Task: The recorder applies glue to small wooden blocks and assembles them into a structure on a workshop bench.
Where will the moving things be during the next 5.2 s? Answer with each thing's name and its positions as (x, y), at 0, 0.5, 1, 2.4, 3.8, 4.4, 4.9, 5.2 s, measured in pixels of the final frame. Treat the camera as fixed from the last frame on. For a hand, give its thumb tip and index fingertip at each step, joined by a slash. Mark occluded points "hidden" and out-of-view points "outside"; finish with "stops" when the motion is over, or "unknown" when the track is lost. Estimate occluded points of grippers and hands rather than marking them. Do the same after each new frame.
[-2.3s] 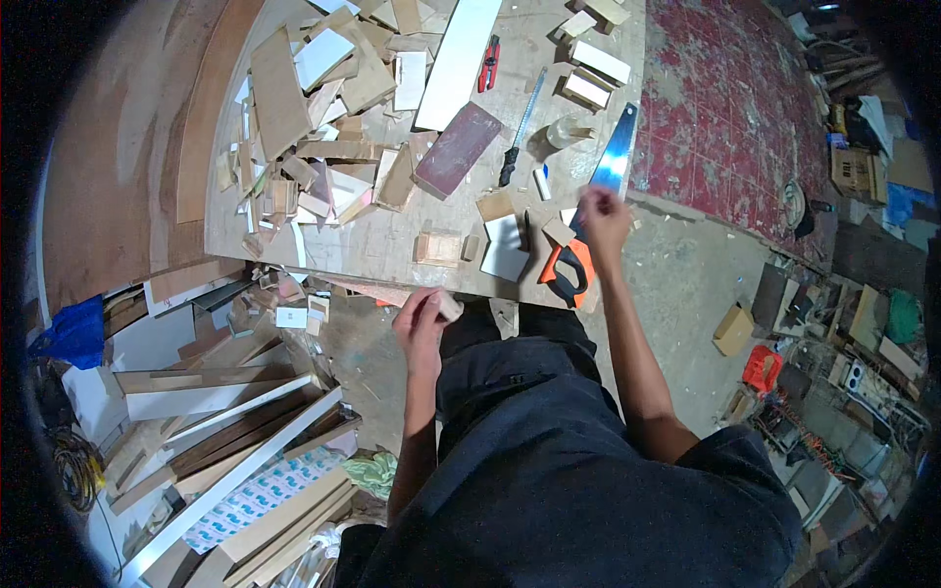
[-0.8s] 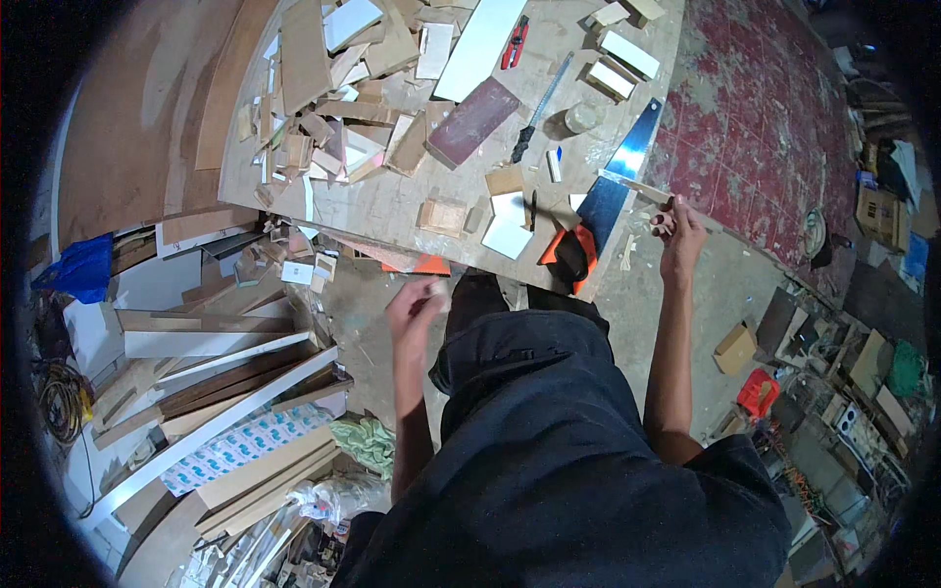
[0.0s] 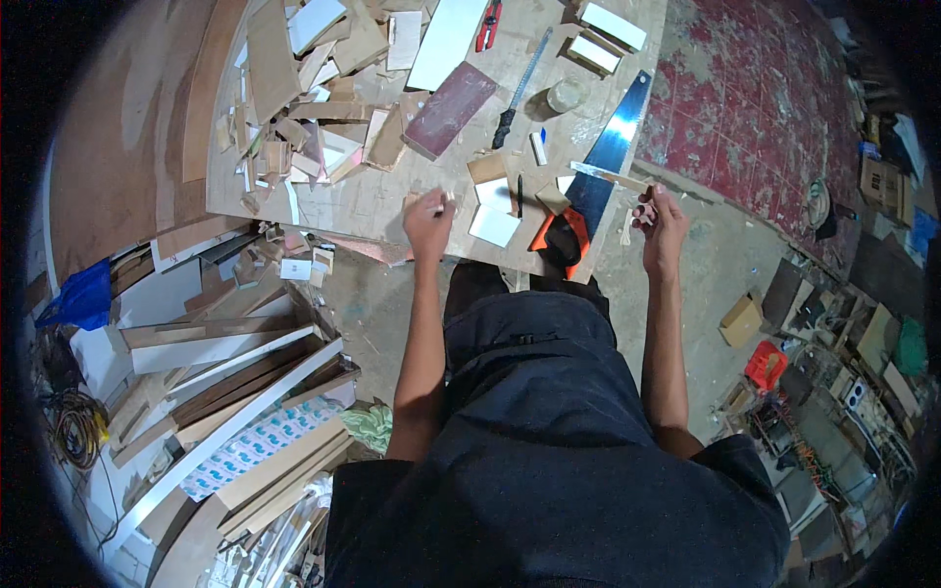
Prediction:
long wooden glue stick: (617, 179) (614, 179) (605, 179) (577, 195) (590, 230) (599, 222) (613, 231) (615, 236)
small wooden block: (448, 197) (469, 152) stops
small wooden block: (460, 201) (461, 195) (448, 251) (387, 286) (410, 327) (389, 260) (442, 233) (443, 213)
left hand: (456, 206)/(440, 192) (462, 203)/(454, 196) (451, 262)/(448, 226) (366, 270)/(385, 265) (418, 328)/(415, 253) (412, 268)/(383, 235) (443, 237)/(439, 237) (442, 214)/(444, 213)
right hand: (659, 189)/(646, 192) (657, 190)/(645, 191) (651, 186)/(636, 186) (637, 200)/(614, 194) (671, 238)/(638, 213) (675, 240)/(647, 212) (677, 252)/(650, 227) (679, 258)/(653, 233)

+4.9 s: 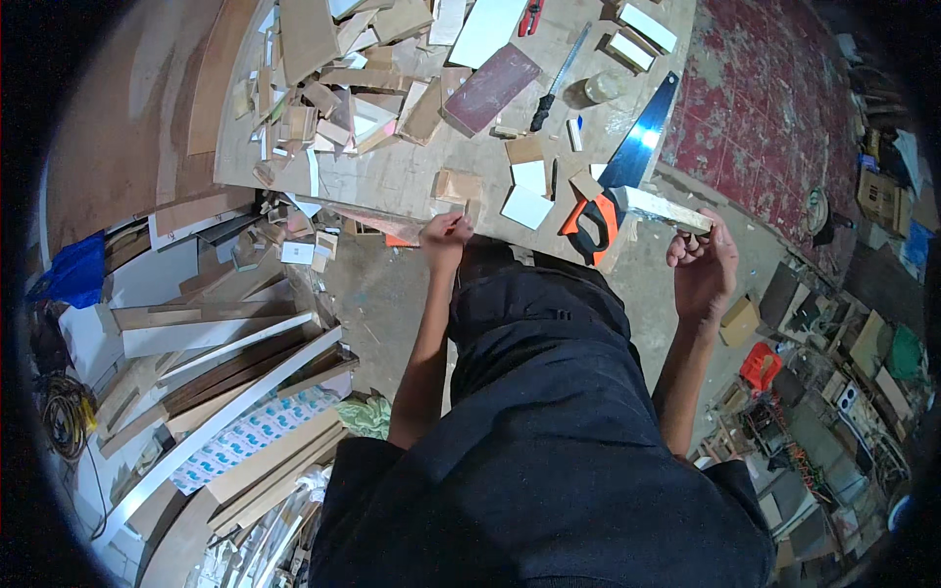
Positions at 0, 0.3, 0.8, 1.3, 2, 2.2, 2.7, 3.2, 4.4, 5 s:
small wooden block: (470, 213) (470, 194) (469, 188) (470, 188) (471, 189) (472, 188) (409, 202) (452, 194) (452, 186) (451, 185)
left hand: (469, 218)/(464, 219) (467, 196)/(468, 195) (472, 198)/(460, 195) (474, 201)/(463, 192) (474, 202)/(463, 192) (475, 203)/(463, 193) (420, 205)/(405, 201) (455, 206)/(445, 203) (459, 196)/(439, 183) (459, 196)/(449, 189)

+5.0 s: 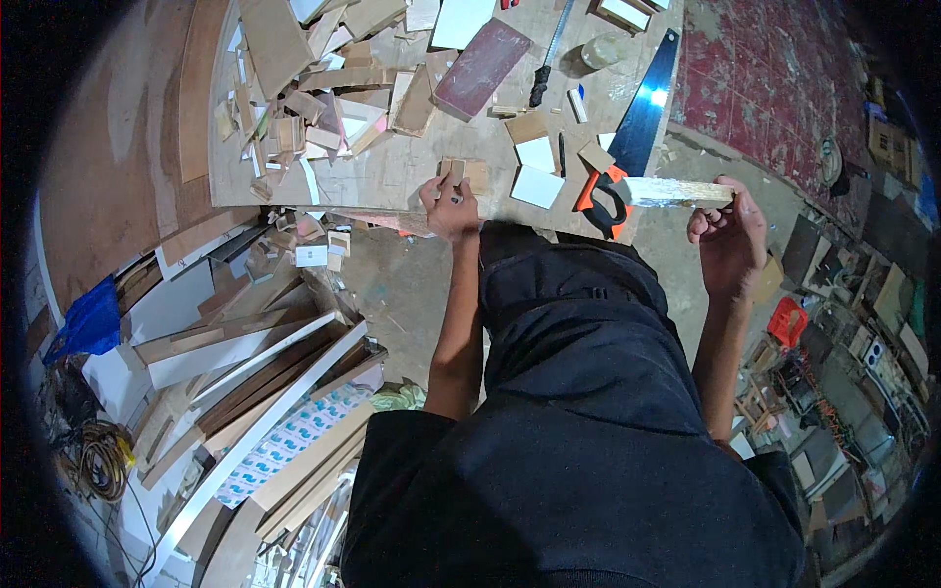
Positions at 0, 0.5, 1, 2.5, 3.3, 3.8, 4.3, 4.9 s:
long wooden glue stick: (679, 193) (679, 193) hidden (684, 191) (766, 231) (755, 241) (757, 265) (767, 242)
small wooden block: (456, 172) (456, 172) (463, 173) (554, 179) (679, 281) (710, 305) (697, 299) (700, 317)
left hand: (465, 182)/(454, 176) (466, 181)/(451, 174) (476, 185)/(467, 179) (563, 197)/(539, 162) (669, 296)/(660, 250) (710, 327)/(682, 240) (679, 318)/(669, 241) (678, 318)/(700, 258)

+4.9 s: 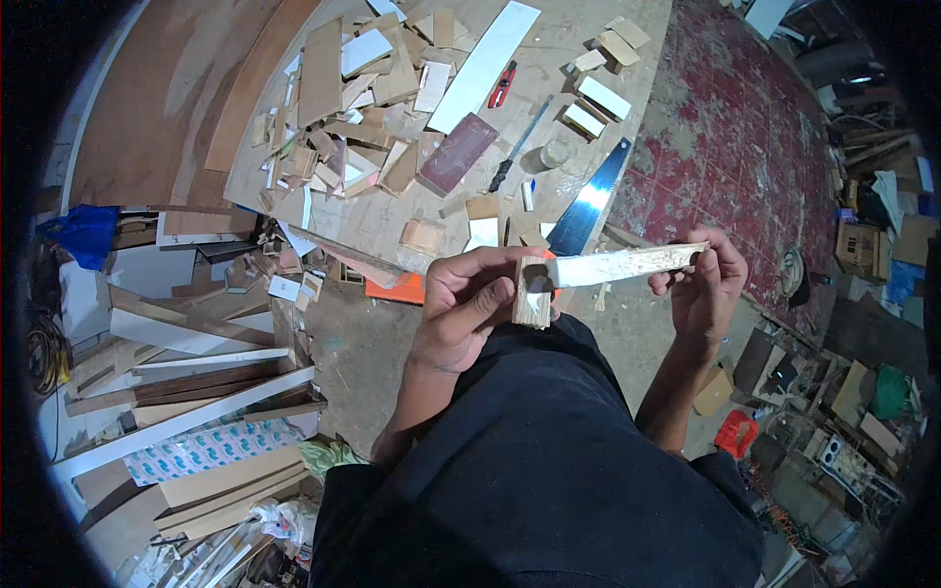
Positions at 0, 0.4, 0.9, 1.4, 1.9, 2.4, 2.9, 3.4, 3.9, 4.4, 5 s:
long wooden glue stick: (625, 265) (607, 294) (603, 265) (628, 251) (643, 272) (620, 269) (622, 283) (606, 267) (606, 268) (617, 256) (605, 261)
small wooden block: (532, 293) (525, 273) (529, 262) (536, 268) (532, 272) (529, 265) (531, 271) (535, 282) (531, 271) (524, 261) (513, 264)
left hand: (507, 283)/(534, 250) (502, 268)/(521, 240) (498, 258)/(517, 229) (505, 255)/(522, 236) (515, 264)/(523, 230) (504, 254)/(515, 224) (504, 254)/(526, 226) (504, 265)/(526, 238) (495, 249)/(521, 240) (488, 241)/(513, 236) (473, 250)/(503, 234)
right hand: (703, 250)/(682, 233) (695, 270)/(670, 253) (686, 259)/(663, 241) (701, 289)/(707, 268) (707, 306)/(716, 294) (692, 321)/(704, 303) (700, 298)/(689, 269) (690, 281)/(677, 257) (676, 306)/(683, 291) (674, 322)/(676, 328) (661, 330)/(664, 343)

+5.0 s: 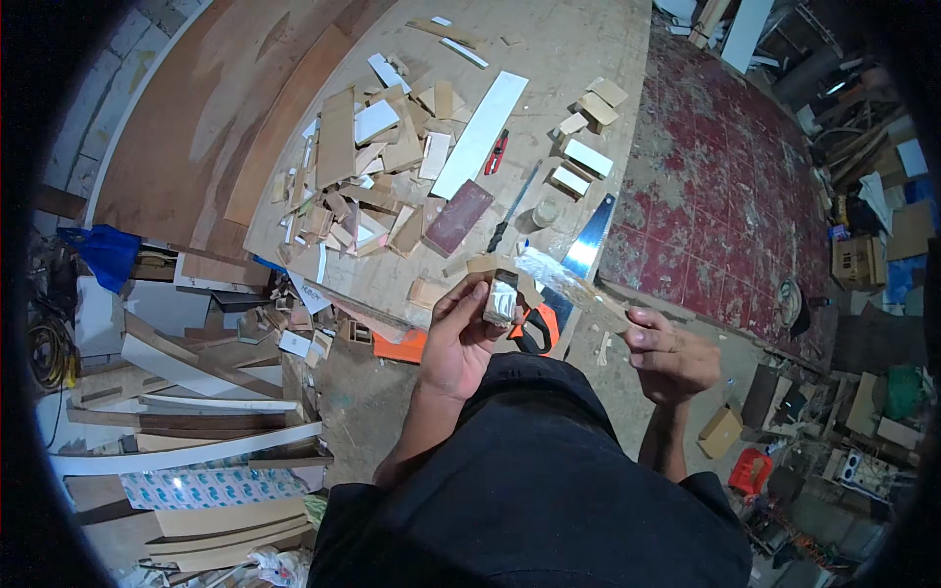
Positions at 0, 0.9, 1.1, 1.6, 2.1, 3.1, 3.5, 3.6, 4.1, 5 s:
long wooden glue stick: (576, 290) (563, 294) (546, 331) (566, 304) (570, 319) (566, 270) (572, 284) (552, 287) (551, 290) (602, 315)
small wooden block: (501, 298) (505, 306) (500, 295) (497, 290) (501, 286) (499, 292) (492, 291) (491, 293) (498, 302) (515, 318)
left hand: (468, 287)/(493, 274) (471, 290)/(499, 269) (470, 290)/(495, 268) (468, 282)/(489, 262) (474, 282)/(491, 263) (466, 282)/(482, 263) (458, 284)/(476, 261) (458, 285)/(476, 263) (465, 291)/(483, 268) (499, 323)/(505, 290)
right hand: (631, 344)/(635, 356) (625, 331)/(633, 335) (616, 348)/(624, 350) (637, 326)/(643, 329) (632, 334)/(640, 336) (626, 303)/(637, 302) (633, 312)/(642, 313) (622, 314)/(632, 314) (618, 318)/(629, 322) (655, 310)/(663, 296)

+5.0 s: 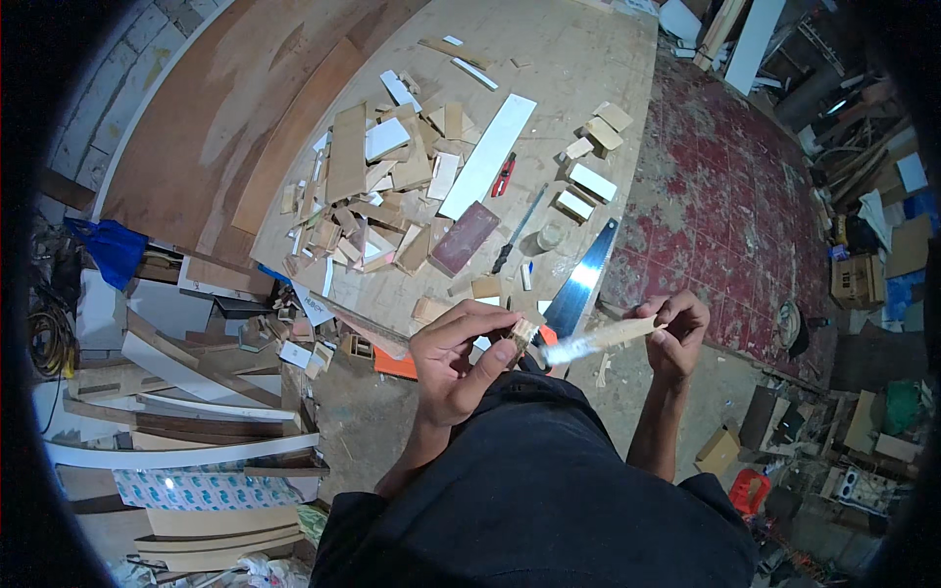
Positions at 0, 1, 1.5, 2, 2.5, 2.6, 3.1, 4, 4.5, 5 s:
long wooden glue stick: (603, 338) (583, 319) (570, 321) (559, 330) (556, 346) (564, 357) (583, 330) (584, 317) (586, 322) (594, 321)
small wooden block: (522, 340) (520, 340) (510, 338) (507, 333) (505, 327) (506, 327) (509, 331) (504, 320) (515, 330) (512, 338)
left hand: (506, 344)/(513, 313) (492, 317)/(512, 302) (480, 314)/(504, 294) (480, 317)/(496, 298) (475, 320)/(493, 298) (476, 320)/(492, 298) (476, 321)/(495, 300) (470, 311)/(488, 288) (490, 318)/(500, 301) (500, 341)/(490, 312)
right hand: (654, 334)/(662, 320) (644, 355)/(661, 360) (640, 356)/(652, 365) (627, 370)/(644, 373) (629, 369)/(648, 376) (638, 372)/(656, 378) (642, 358)/(660, 366) (638, 340)/(661, 344) (649, 335)/(667, 329) (662, 332)/(681, 326)

